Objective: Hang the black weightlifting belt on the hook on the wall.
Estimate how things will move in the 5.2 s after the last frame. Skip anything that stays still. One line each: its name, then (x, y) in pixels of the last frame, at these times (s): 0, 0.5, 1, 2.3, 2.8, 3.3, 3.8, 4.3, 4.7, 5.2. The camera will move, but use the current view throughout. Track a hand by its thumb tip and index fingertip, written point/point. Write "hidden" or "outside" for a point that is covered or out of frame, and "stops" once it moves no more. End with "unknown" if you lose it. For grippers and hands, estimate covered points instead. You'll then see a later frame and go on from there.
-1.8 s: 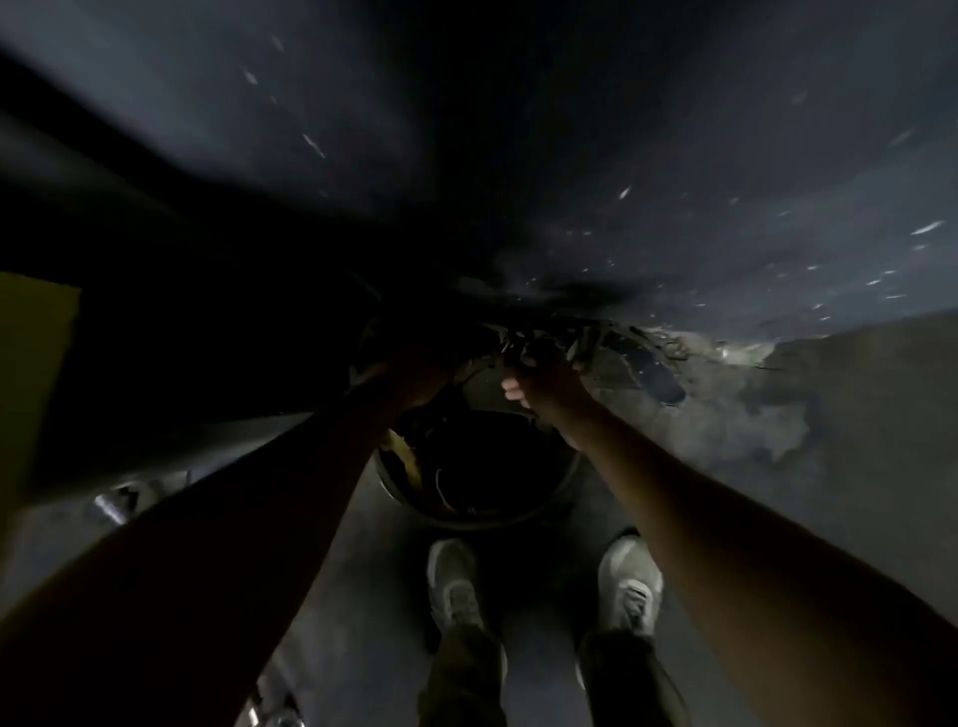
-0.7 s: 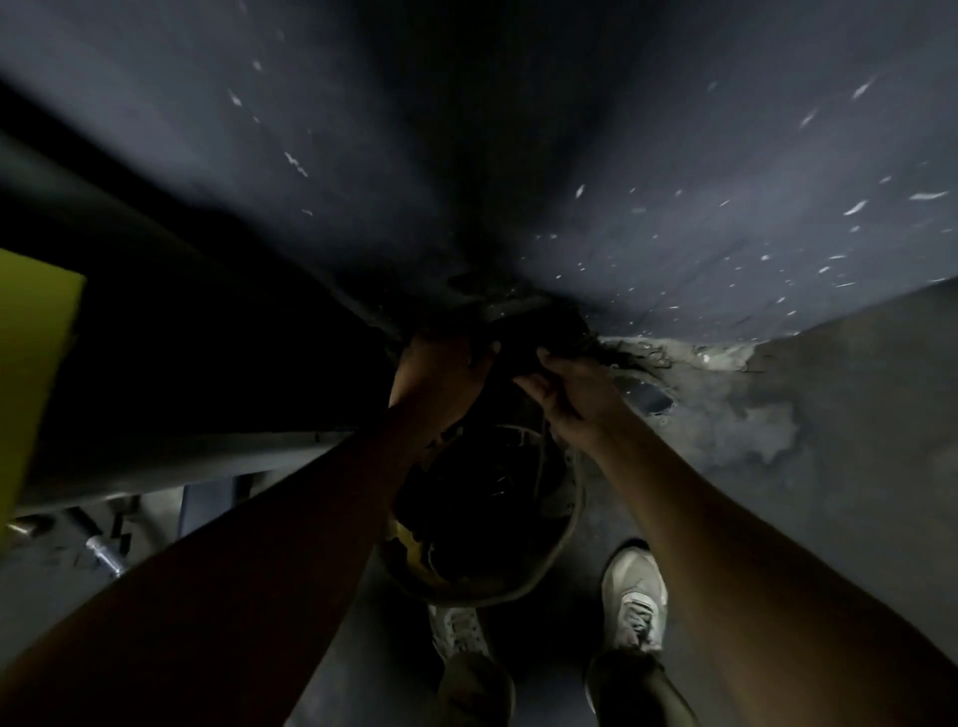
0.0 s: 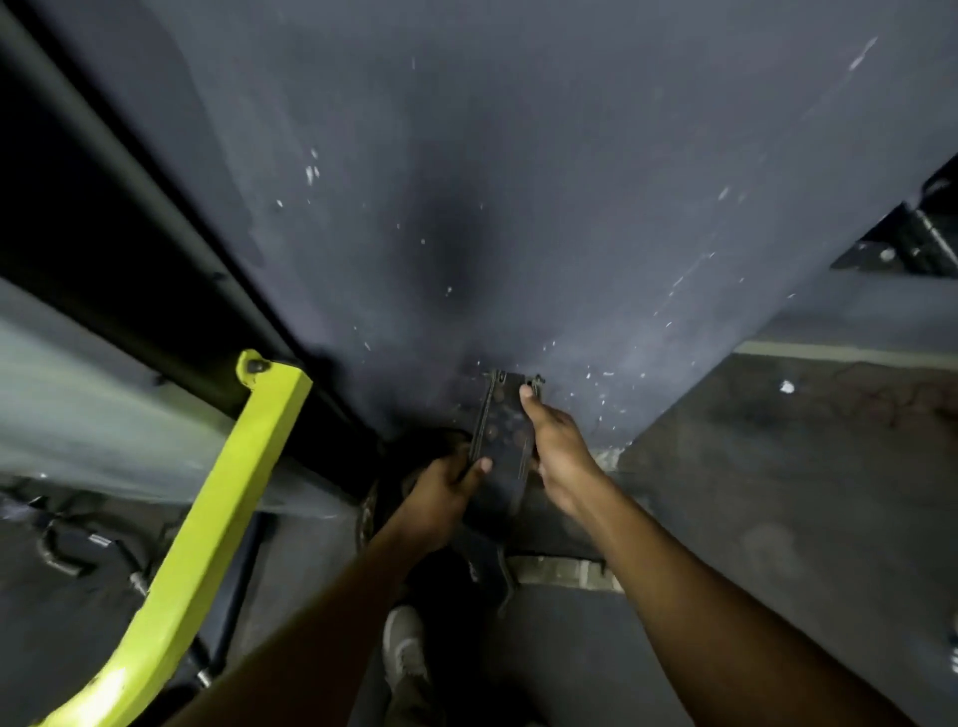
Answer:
black leather weightlifting belt with red logo: (476, 567) (646, 715) hidden hidden hidden hidden hidden hidden hidden hidden
left hand: (486, 462)/(492, 467) (532, 226)/(582, 272) unknown
right hand: (522, 386)/(501, 403) (614, 121)/(595, 132) unknown

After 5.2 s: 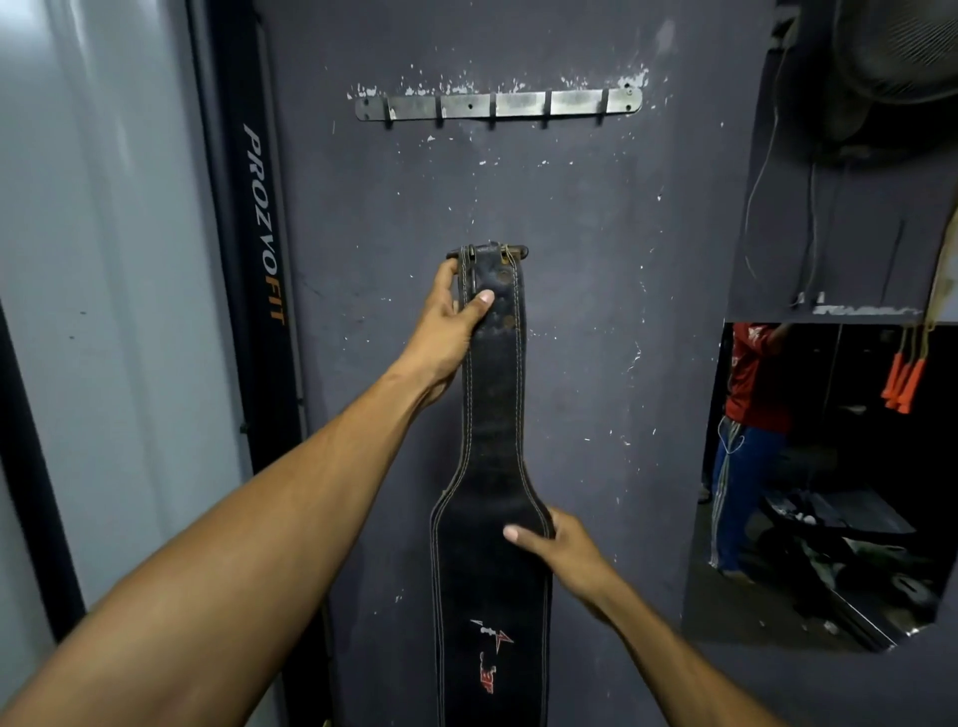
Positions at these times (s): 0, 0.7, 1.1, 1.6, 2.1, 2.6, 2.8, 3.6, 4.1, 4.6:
black leather weightlifting belt with red logo: (491, 618) (555, 650) (581, 528) (589, 445) (589, 361) (590, 380) (589, 399) (583, 429) (593, 442) (594, 444)
left hand: (491, 295)/(482, 260) (568, 324)/(562, 297) (559, 252)/(568, 252) (585, 160)/(585, 181) (577, 95)/(586, 115) (595, 135)/(601, 168) (593, 178)/(592, 207) (577, 363)/(579, 352) (579, 450)/(578, 437) (579, 533)/(576, 518)
right hand: (507, 536)/(504, 514) (589, 267)/(567, 285) (612, 221)/(603, 257) (646, 152)/(628, 180) (639, 96)/(636, 114) (626, 125)/(613, 162) (622, 150)/(621, 192) (606, 320)/(600, 332) (608, 441)/(610, 427) (608, 524)/(619, 500)

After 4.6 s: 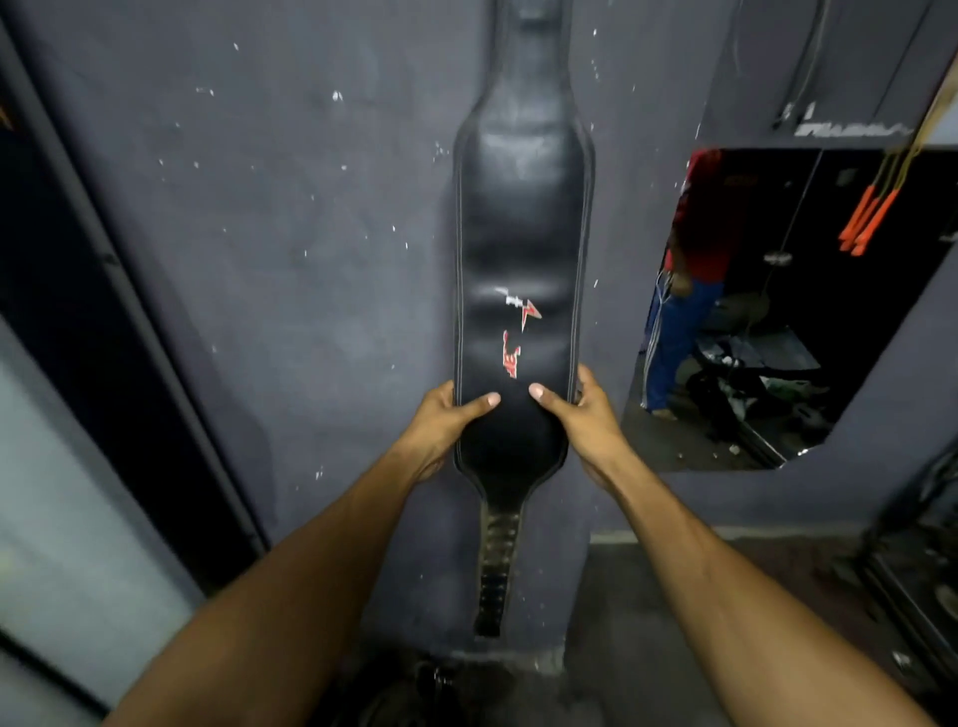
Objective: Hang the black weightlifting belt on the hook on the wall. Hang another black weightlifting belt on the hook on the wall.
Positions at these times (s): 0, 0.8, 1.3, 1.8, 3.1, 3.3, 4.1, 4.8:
black leather weightlifting belt with red logo: (519, 297) (552, 510) stops
left hand: (497, 404)/(496, 386) (405, 652)/(402, 639) (402, 696)/(404, 680) (430, 709)/(428, 709) outside outside outside outside
right hand: (532, 392)/(547, 363) (457, 607)/(470, 603) (448, 663)/(450, 665) (450, 702)/(451, 708) (456, 716)/(458, 708) (444, 717)/(444, 715) outside outside

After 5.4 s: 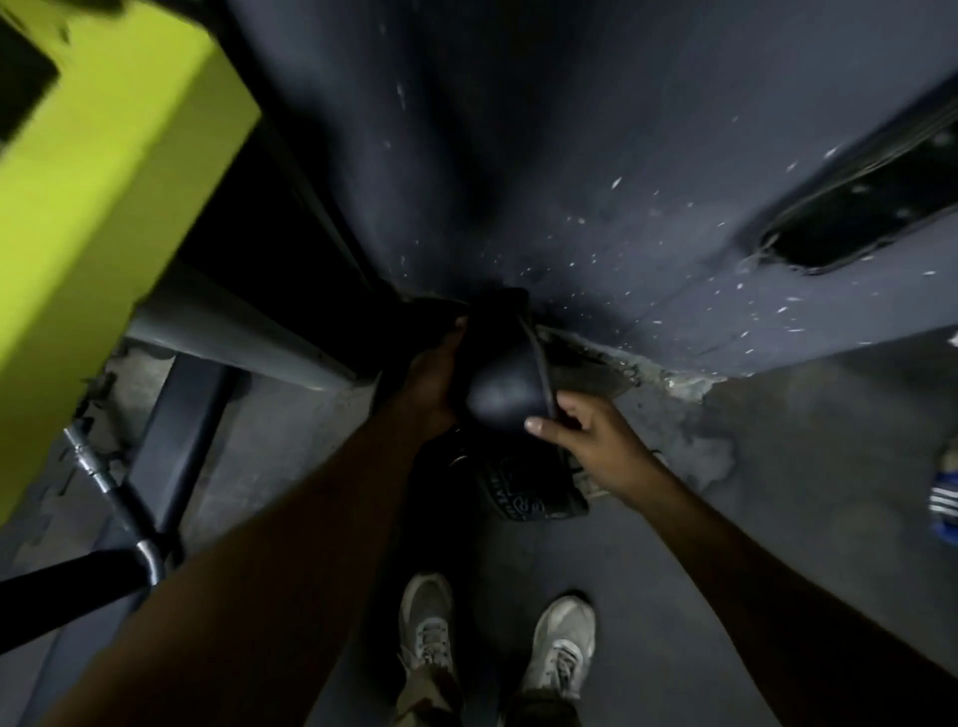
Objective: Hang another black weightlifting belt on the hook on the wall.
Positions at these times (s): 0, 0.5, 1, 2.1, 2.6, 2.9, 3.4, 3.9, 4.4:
black USI weightlifting belt: (512, 412) (649, 504) hidden hidden hidden hidden hidden hidden hidden
left hand: (471, 322)/(493, 335) (681, 334)/(686, 314) unknown
right hand: (533, 426)/(523, 407) (771, 145)/(670, 229) unknown

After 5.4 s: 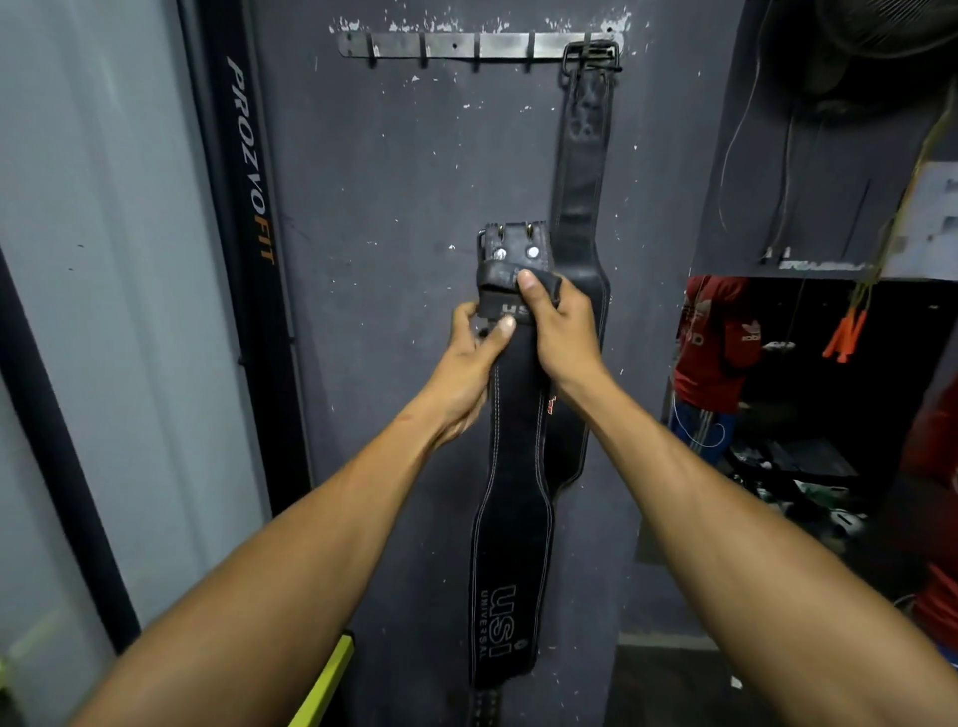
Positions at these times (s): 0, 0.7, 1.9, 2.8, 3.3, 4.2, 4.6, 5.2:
black USI weightlifting belt: (509, 570) (514, 577) (543, 553) (525, 377) (543, 341) (517, 363) (514, 368) (514, 378)
left hand: (510, 325)/(502, 307) (524, 403)/(526, 395) (515, 213)/(513, 234) (496, 89)/(495, 124) (509, 43)/(513, 63) (524, 151)/(533, 169) (514, 249)/(517, 263) (509, 348)/(514, 343)
right hand: (522, 272)/(513, 276) (532, 273)/(525, 275) (546, 248)/(557, 245) (537, 109)/(533, 115) (547, 68)/(535, 79) (535, 139)/(541, 157) (535, 242)/(524, 253) (526, 343)/(519, 339)

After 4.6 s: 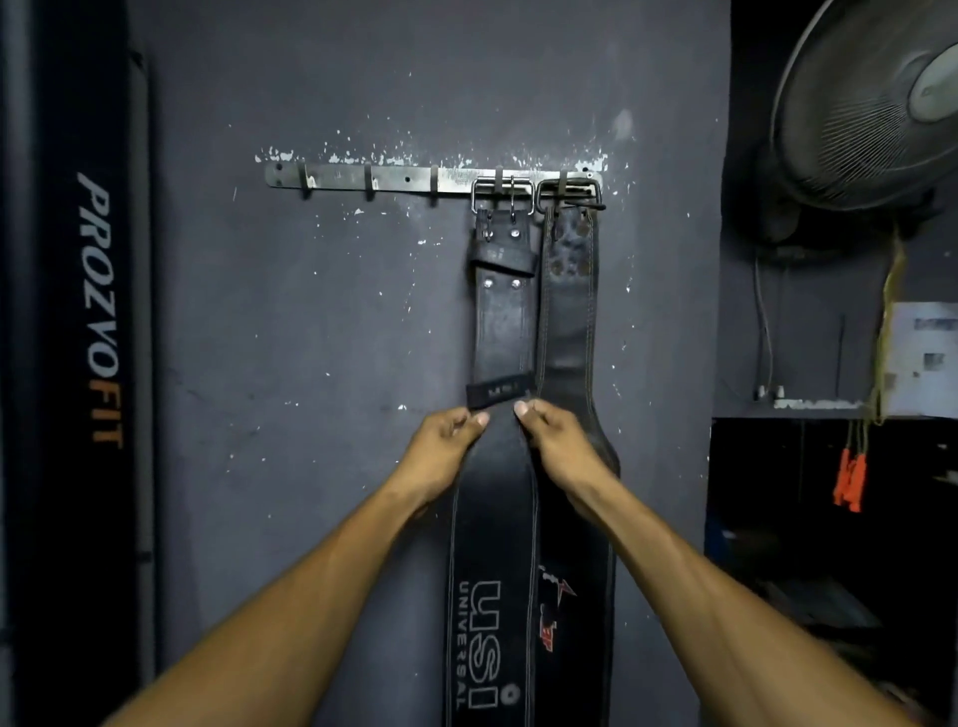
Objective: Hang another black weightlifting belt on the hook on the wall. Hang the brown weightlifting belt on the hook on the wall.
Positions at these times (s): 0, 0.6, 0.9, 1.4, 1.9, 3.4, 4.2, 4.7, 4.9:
black USI weightlifting belt: (491, 570) (492, 593) (494, 580) (490, 576) (475, 672) stops
left hand: (486, 415)/(491, 431) (486, 575)/(492, 560) outside/(485, 699) outside outside outside outside outside outside
right hand: (515, 405)/(501, 420) (513, 565)/(500, 552) (519, 698)/(514, 647) outside outside outside outside outside outside

